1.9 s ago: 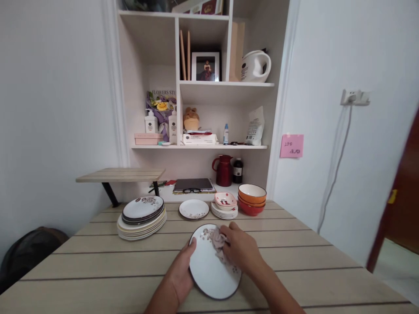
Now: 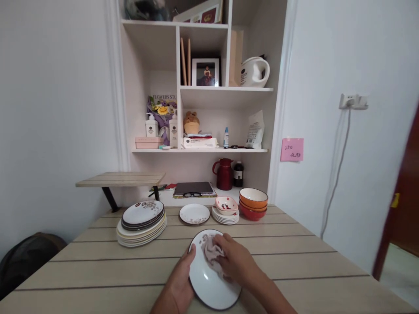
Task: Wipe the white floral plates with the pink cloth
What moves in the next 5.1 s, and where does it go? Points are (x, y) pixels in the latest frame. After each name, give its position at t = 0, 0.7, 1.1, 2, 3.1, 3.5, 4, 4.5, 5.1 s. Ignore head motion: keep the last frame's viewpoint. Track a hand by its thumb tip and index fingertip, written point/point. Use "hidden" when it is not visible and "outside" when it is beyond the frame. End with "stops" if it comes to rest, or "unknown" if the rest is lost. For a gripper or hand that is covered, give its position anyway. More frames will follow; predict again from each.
white floral plate with dark rim: (215, 270) (216, 271) (216, 272) (218, 273) (219, 278) (219, 277) (218, 274) (217, 273) (215, 271)
pink cloth: (213, 253) (210, 244) (212, 251) (218, 270) (207, 243) (203, 247) (224, 257) (213, 245) (203, 254)
left hand: (199, 245)/(204, 241) (201, 244)/(209, 244) (200, 244)/(211, 244) (200, 244)/(214, 246) (201, 243)/(212, 243) stops
right hand: (223, 260)/(216, 250) (218, 245)/(209, 237) unknown

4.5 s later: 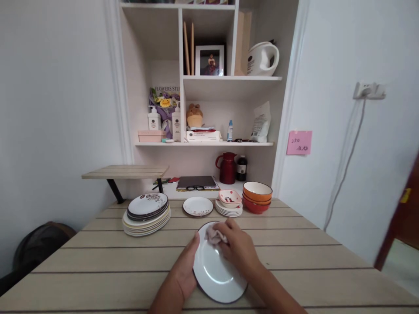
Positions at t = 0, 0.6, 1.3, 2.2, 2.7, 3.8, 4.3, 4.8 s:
pink cloth: (215, 236) (206, 244) (223, 238) (214, 233) (203, 254) (206, 259) (214, 232) (203, 261)
right hand: (222, 245)/(212, 234) (206, 260)/(201, 238) (232, 246)/(226, 238) (220, 242)/(213, 234) (213, 259)/(200, 244) (217, 264)/(205, 257) (222, 240)/(215, 230) (211, 270)/(202, 262)

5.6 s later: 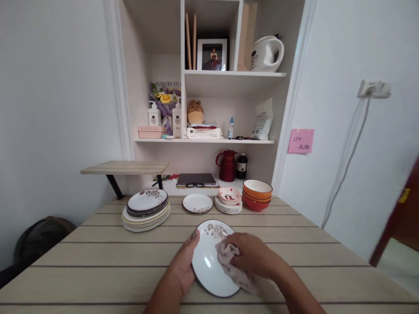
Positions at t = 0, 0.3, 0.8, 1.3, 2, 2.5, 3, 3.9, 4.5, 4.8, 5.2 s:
white floral plate with dark rim: (218, 258) (217, 257) (217, 259) (216, 257) (215, 252) (215, 252) (213, 251) (214, 253) (215, 253) (218, 256) (217, 261)
pink cloth: (231, 262) (203, 265) (223, 249) (208, 242) (200, 258) (222, 233) (198, 253) (226, 252) (206, 241) (226, 228) (207, 234)
right hand: (236, 259)/(228, 254) (212, 266)/(204, 258) (230, 251)/(222, 248) (215, 247)/(209, 240) (210, 266)/(200, 257) (231, 234)/(222, 228) (206, 267)/(200, 255) (234, 256)/(227, 251) (213, 249)/(203, 240) (228, 234)/(226, 227) (214, 243)/(207, 233)

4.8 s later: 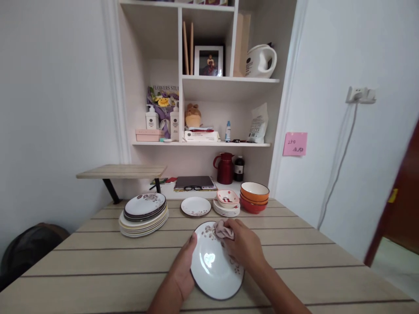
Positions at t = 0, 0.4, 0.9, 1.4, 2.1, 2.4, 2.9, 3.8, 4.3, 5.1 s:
pink cloth: (224, 231) (206, 237) (204, 268) (227, 249) (204, 252) (221, 240) (200, 257) (203, 255) (212, 246) (207, 235)
left hand: (198, 234)/(207, 235) (197, 231)/(210, 234) (198, 230)/(214, 239) (202, 235)/(208, 233) stops
right hand: (226, 236)/(224, 230) (213, 246)/(205, 237) (207, 273)/(201, 267) (233, 252)/(227, 245) (211, 261)/(206, 252) (226, 248)/(222, 242) (208, 265)/(201, 255) (212, 262)/(205, 252) (215, 252)/(208, 240) (210, 243)/(206, 232)

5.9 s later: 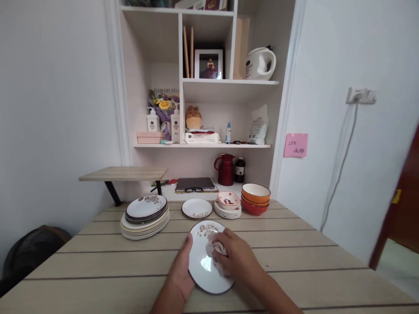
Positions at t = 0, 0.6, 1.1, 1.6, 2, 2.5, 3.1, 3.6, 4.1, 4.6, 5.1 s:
white floral plate with dark rim: (211, 257) (209, 252) (204, 250) (205, 249) (209, 244) (203, 252) (202, 259) (201, 255) (215, 243) (208, 256) (207, 251)
pink cloth: (217, 250) (203, 248) (198, 248) (199, 245) (207, 240) (214, 250) (200, 234) (216, 247) (209, 254) (204, 241) (206, 236)
left hand: (195, 233)/(208, 235) (193, 235)/(204, 234) (189, 234)/(197, 230) (183, 234)/(175, 226) (203, 244)/(203, 227) (208, 254)/(217, 241) (197, 238)/(196, 224) (212, 254)/(218, 237) (201, 254)/(212, 244) (197, 244)/(204, 229) (201, 245)/(206, 231)
right hand: (217, 252)/(213, 244) (239, 217)/(237, 208) (216, 235)/(202, 238) (219, 233)/(204, 234) (221, 230)/(209, 231) (219, 231)/(203, 235) (217, 232)/(198, 238) (222, 228)/(200, 236) (231, 223)/(212, 228) (221, 229)/(204, 235) (223, 227)/(205, 232)

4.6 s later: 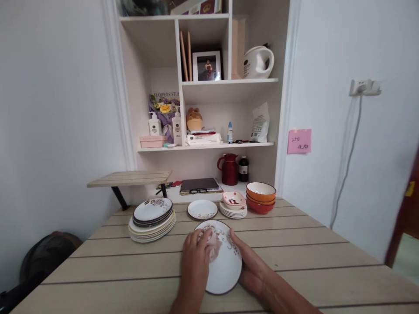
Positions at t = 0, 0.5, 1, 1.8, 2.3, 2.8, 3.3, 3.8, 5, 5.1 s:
white floral plate with dark rim: (216, 257) (215, 253) (214, 252) (216, 250) (223, 239) (213, 254) (208, 258) (223, 239) (223, 240) (222, 243)
pink cloth: (211, 242) (214, 237) (226, 248) (215, 260) (221, 247) (209, 238) (214, 234) (224, 240) (224, 235) (227, 239)
left hand: (205, 246)/(211, 231) (209, 246)/(213, 232) (224, 258)/(231, 244) (207, 242)/(203, 226) (220, 256)/(217, 233) (201, 241)/(201, 228) (217, 248)/(217, 228) (227, 261)/(236, 261) (225, 256)/(232, 250) (230, 260)/(238, 256)
right hand: (229, 230)/(212, 237) (230, 228)/(212, 233) (231, 228)/(212, 235) (230, 229)/(213, 233) (239, 224)/(223, 225) (225, 232)/(210, 235) (225, 232)/(207, 235) (241, 219)/(220, 226) (239, 222)/(221, 227) (238, 222)/(220, 230)

